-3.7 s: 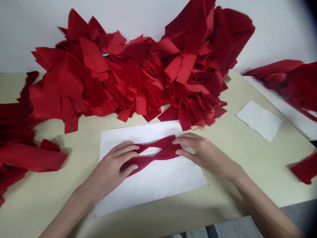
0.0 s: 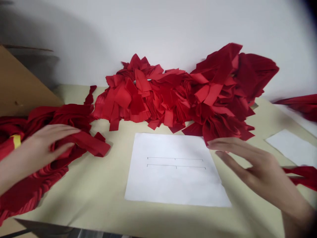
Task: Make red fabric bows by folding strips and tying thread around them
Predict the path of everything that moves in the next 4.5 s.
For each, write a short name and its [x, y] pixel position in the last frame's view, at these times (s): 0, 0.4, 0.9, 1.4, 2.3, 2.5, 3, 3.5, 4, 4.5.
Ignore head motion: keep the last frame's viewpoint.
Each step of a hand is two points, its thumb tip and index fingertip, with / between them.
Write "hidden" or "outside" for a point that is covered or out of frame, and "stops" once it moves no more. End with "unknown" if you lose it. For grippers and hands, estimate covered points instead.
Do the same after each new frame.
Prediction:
long red fabric strip: [87, 142] [100, 140] [172, 140] [174, 150] [172, 146] [176, 146] [173, 151] [179, 150] [172, 154] [171, 153]
left hand: [75, 141]/[80, 131] [103, 130]/[105, 127] [137, 150]/[128, 151] [122, 144]/[127, 142] [130, 143]/[128, 136] [146, 145]/[142, 138] [157, 156]/[164, 146] [149, 153]/[148, 142] [152, 154]/[151, 144] [148, 156]/[151, 145]
right hand: [221, 158]/[211, 152] [185, 154]/[179, 147] [212, 143]/[214, 152] [240, 154]/[232, 157] [227, 144]/[228, 138] [217, 142]/[218, 143] [201, 147]/[201, 149] [229, 147]/[224, 146] [174, 173]/[171, 154] [179, 149]/[179, 151]

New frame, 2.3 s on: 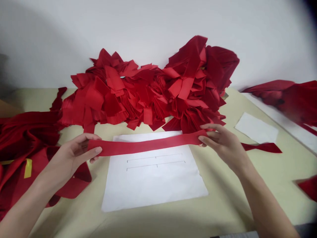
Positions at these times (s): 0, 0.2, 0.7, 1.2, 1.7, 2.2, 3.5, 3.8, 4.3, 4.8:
long red fabric strip: [149, 145] [153, 144] [152, 149] [158, 147] [151, 152] stops
left hand: [102, 149]/[100, 141] [117, 149]/[115, 141] [136, 157]/[142, 145] [127, 156]/[127, 143] [131, 156]/[129, 146] [127, 158]/[130, 146] [130, 153]/[132, 149] stops
right hand: [199, 136]/[201, 128] [189, 135]/[192, 135] [176, 142]/[177, 144] [202, 138]/[199, 137] [153, 172]/[151, 152] [158, 146]/[158, 149] [163, 144]/[164, 146] stops

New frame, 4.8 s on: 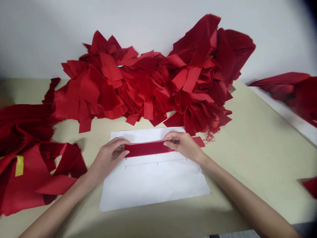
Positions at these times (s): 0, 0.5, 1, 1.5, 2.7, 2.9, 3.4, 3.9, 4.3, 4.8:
long red fabric strip: [152, 149] [152, 149] [152, 148] [152, 148] [150, 152] [143, 153] [151, 149] [158, 149] [160, 148] [167, 145]
tangled red thread: [210, 137] [210, 137] [210, 137] [210, 137] [210, 137] [210, 137] [210, 137] [210, 137] [210, 137] [219, 141]
left hand: [129, 150]/[130, 146] [127, 150]/[130, 145] [128, 150]/[130, 146] [127, 150]/[131, 145] [135, 162]/[136, 144] [140, 167]/[138, 149] [138, 163]/[137, 142] [139, 163]/[143, 152] [147, 178]/[146, 173] [133, 157]/[130, 158]
right hand: [164, 142]/[165, 143] [164, 143]/[165, 144] [165, 143]/[165, 143] [164, 143]/[164, 144] [157, 146]/[157, 145] [142, 153]/[144, 150] [155, 142]/[155, 140] [197, 132]/[194, 134] [205, 145]/[204, 145] [224, 134]/[224, 131]

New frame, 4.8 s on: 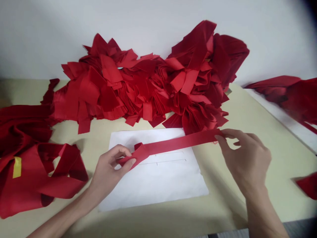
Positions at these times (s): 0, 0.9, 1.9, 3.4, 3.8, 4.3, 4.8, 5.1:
long red fabric strip: [166, 145] [152, 154] [150, 152] [151, 156] [151, 155] [152, 176] [139, 145] [143, 141]
tangled red thread: [216, 141] [158, 163] [221, 150] [217, 147] stops
left hand: [132, 157]/[130, 158] [141, 159]/[143, 158] [136, 154]/[137, 155] [144, 163]/[144, 153] [143, 161]/[145, 153] [143, 176]/[149, 166] [107, 141]/[108, 133] [112, 141]/[113, 135]
right hand: [220, 135]/[221, 131] [167, 162]/[162, 155] [240, 136]/[243, 136] [151, 175]/[149, 158] [150, 175]/[147, 157] [162, 193]/[149, 157] [169, 149]/[169, 154] [175, 138]/[176, 138]

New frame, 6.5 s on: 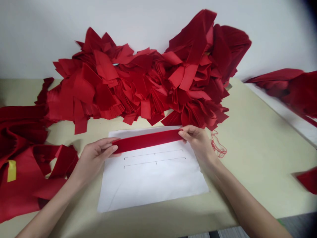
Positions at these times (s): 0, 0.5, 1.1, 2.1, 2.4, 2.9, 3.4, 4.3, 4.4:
long red fabric strip: [148, 141] [148, 142] [145, 142] [137, 155] [144, 153] [148, 144] [150, 150] [150, 146] [150, 147]
left hand: [119, 147]/[120, 142] [120, 148]/[119, 146] [114, 145]/[116, 141] [136, 153]/[134, 146] [113, 146]/[109, 138] [86, 148]/[80, 145] [90, 148]/[85, 143] [93, 149]/[87, 147] [92, 151]/[86, 148]
right hand: [178, 131]/[181, 135] [179, 130]/[182, 135] [175, 133]/[179, 138] [133, 176]/[133, 142] [174, 140]/[171, 130] [213, 136]/[217, 128] [208, 134]/[212, 125] [207, 136]/[211, 128] [206, 137]/[210, 129]

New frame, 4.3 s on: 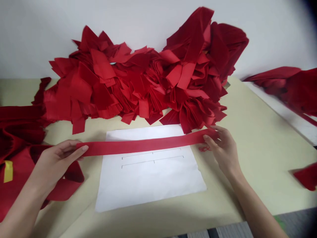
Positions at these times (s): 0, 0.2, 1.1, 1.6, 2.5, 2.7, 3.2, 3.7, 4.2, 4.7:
left hand: [90, 149]/[85, 147] [89, 150]/[84, 148] [88, 153]/[84, 150] [130, 147]/[127, 143] [123, 157]/[128, 144] [123, 158]/[127, 145] [122, 155]/[128, 139] [121, 153]/[126, 150] [122, 153]/[127, 149] [120, 151]/[127, 149]
right hand: [205, 135]/[209, 126] [204, 135]/[208, 127] [204, 138]/[207, 130] [149, 143]/[148, 141] [143, 162]/[142, 155] [146, 150]/[145, 151] [147, 143]/[145, 145] stops

